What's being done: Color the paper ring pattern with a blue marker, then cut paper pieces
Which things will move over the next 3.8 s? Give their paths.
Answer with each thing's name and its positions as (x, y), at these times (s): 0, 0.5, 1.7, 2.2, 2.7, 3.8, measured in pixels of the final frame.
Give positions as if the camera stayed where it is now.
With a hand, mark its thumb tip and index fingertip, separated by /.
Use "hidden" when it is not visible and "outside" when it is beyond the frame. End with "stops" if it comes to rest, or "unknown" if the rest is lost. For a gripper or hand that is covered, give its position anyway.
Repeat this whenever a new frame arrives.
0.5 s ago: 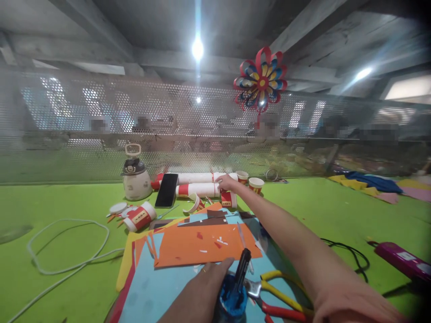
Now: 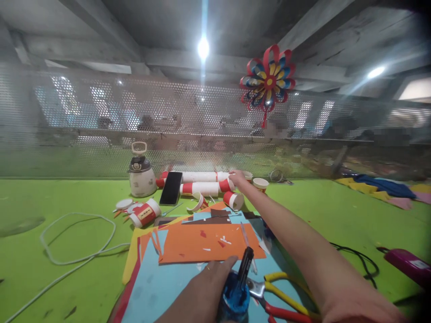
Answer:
clear glass cup: (19, 216) (19, 216) (19, 216) (19, 216) (19, 191) (219, 230)
left hand: (245, 281)/(243, 266) (243, 303)/(240, 283) outside/(240, 260) (177, 220)/(174, 192) (69, 167)/(66, 158) (219, 243)/(212, 193)

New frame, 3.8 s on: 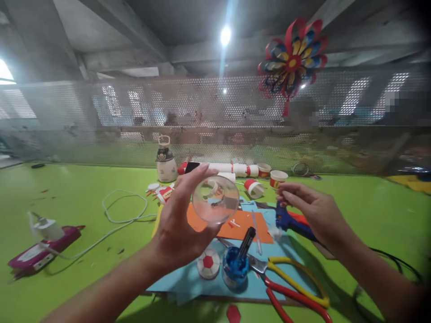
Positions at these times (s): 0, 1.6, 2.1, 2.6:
clear glass cup: (215, 199) (243, 218) outside outside
left hand: (219, 213)/(206, 166) (276, 301)/outside unknown
right hand: (281, 192)/(279, 189) (294, 288)/(274, 245) unknown

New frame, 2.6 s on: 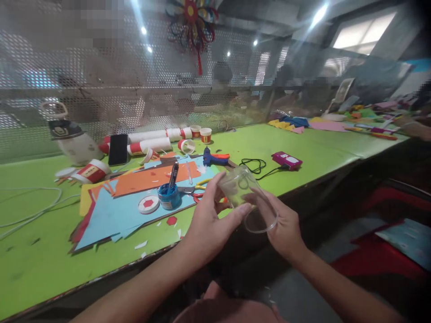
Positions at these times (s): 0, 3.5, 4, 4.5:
clear glass cup: (248, 199) hidden hidden (16, 165)
right hand: (255, 202)/(249, 190) (180, 142)/(182, 146) (182, 145)/(184, 149) (183, 141)/(184, 146)

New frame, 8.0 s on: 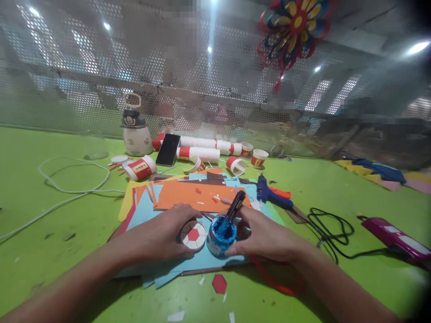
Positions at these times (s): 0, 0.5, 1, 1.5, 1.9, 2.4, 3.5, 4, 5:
blue paint jar: (222, 237) (242, 174) (222, 175) (217, 175) (217, 175) hidden (214, 185) (210, 191) (213, 187)
black marker with blue-coated tip: (233, 210) (261, 161) (229, 162) (227, 161) (225, 162) (229, 161) (245, 178) (243, 196) (247, 175)
white disc with red hexagon: (193, 235) (199, 239) stops
left hand: (190, 249)/(202, 221) (196, 256)/(202, 233) (198, 260)/(209, 226) (195, 264)/(212, 223) (207, 184)/(204, 167) unknown
right hand: (224, 255)/(218, 219) (241, 180)/(242, 166) (220, 168)/(220, 165) (222, 162)/(221, 161) (220, 158)/(219, 158) (223, 159)/(222, 161) (247, 182)/(237, 178) (248, 205)/(235, 204) (241, 173)/(244, 181)

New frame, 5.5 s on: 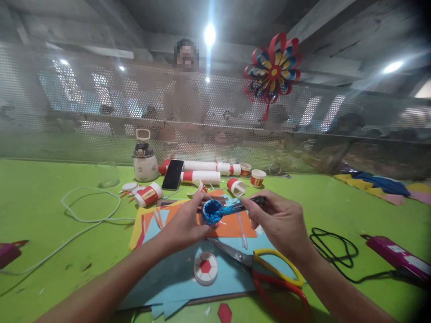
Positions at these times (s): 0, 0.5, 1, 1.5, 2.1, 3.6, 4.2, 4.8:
blue paint jar: (212, 213) (213, 216) (210, 220) (214, 221) (217, 219) (215, 223) stops
black marker with blue-coated tip: (244, 205) (244, 210) (247, 229) (250, 209) (250, 211) (252, 221) (261, 217) (257, 230)
left hand: (217, 225)/(215, 205) (216, 234)/(217, 209) (213, 237)/(216, 215) (218, 238)/(216, 213) (219, 234)/(224, 202) (222, 241)/(222, 210) stops
right hand: (243, 200)/(249, 210) (246, 215)/(240, 212) (254, 235)/(242, 233) (255, 210)/(251, 205) (251, 205)/(249, 208) (255, 226)/(250, 221) (269, 222)/(263, 214) (264, 242)/(253, 234)

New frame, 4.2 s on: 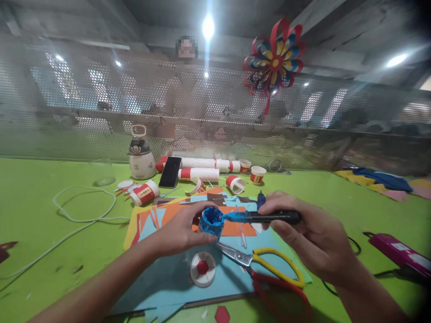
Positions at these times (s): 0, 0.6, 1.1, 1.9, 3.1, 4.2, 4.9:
blue paint jar: (211, 223) (211, 225) (211, 225) (210, 225) (208, 232) (202, 239) (212, 236)
black marker with blue-coated tip: (261, 217) (257, 231) (259, 222) (259, 228) (250, 236) (260, 260) (247, 223)
left hand: (219, 240)/(218, 210) (216, 242)/(218, 211) (215, 244)/(217, 212) (212, 245)/(214, 216) (211, 254)/(216, 226) (205, 254)/(214, 230) (218, 244)/(220, 224)
right hand: (269, 223)/(263, 215) (264, 244)/(253, 236) (273, 236)/(257, 219) (280, 241)/(260, 237) (273, 252)/(253, 257) (298, 289)/(266, 288) (272, 236)/(248, 238)

